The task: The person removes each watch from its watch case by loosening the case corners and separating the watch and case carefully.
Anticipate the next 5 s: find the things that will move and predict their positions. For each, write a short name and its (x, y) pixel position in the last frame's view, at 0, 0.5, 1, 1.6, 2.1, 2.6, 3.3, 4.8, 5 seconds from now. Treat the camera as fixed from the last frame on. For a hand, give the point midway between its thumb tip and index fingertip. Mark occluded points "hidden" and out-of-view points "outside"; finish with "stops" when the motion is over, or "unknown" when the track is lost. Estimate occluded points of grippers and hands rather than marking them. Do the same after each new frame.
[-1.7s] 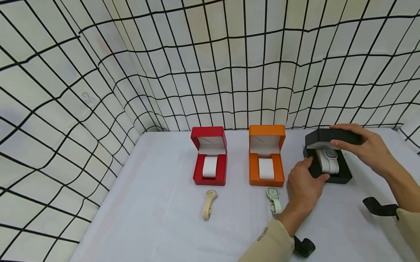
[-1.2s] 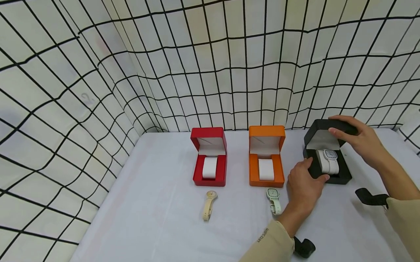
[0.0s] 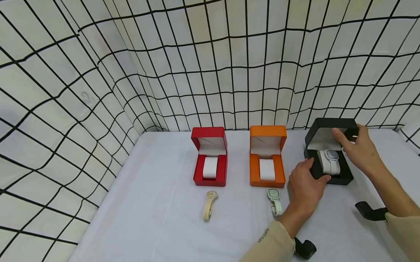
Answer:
left hand: (313, 165) (313, 165) (312, 165) (313, 165) (313, 165) (313, 165) (313, 172) (314, 153) (313, 153)
right hand: (336, 129) (330, 149) (323, 151) (316, 157) (316, 160) (317, 161) (322, 154) (316, 157) (314, 158)

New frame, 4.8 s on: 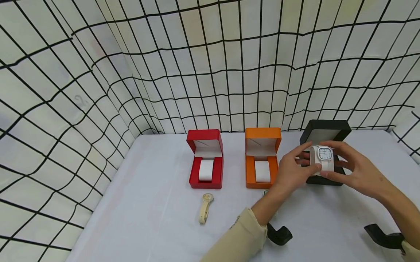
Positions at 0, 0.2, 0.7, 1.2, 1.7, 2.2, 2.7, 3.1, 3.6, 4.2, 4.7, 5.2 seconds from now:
white square-faced watch: (325, 156) (324, 157) (323, 158) (322, 160) (322, 161) (322, 163) (325, 164) (325, 167) (328, 166) (330, 168) (333, 172) (333, 184)
white watch cushion: (322, 160) (321, 161) (320, 162) (317, 163) (315, 164) (315, 165) (315, 166) (314, 168) (313, 170) (313, 171) (310, 167) (309, 164)
left hand: (308, 154) (308, 155) (308, 158) (304, 159) (303, 160) (302, 161) (303, 161) (302, 162) (302, 164) (301, 164) (299, 160) (298, 158)
right hand: (311, 159) (309, 159) (308, 161) (307, 162) (307, 163) (306, 164) (309, 165) (310, 161) (315, 159) (320, 163) (326, 168) (325, 180)

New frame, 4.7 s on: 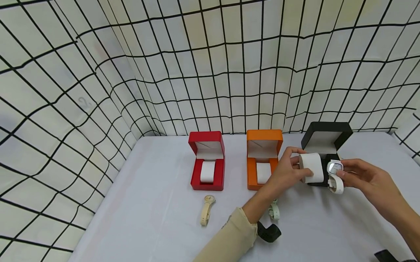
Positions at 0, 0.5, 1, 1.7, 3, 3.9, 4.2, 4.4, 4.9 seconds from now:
white square-faced watch: (335, 174) (335, 186) (332, 198) (330, 204) (335, 206) stops
white watch cushion: (312, 168) (311, 165) (310, 166) (313, 168) (326, 172) (330, 171) (331, 170) (330, 169) (328, 168)
left hand: (301, 162) (300, 160) (300, 160) (302, 162) (316, 165) (316, 166) (315, 167) (314, 167) (311, 167)
right hand: (328, 170) (327, 182) (325, 192) (323, 198) (330, 174) (328, 173) (329, 172) (328, 171) (326, 169)

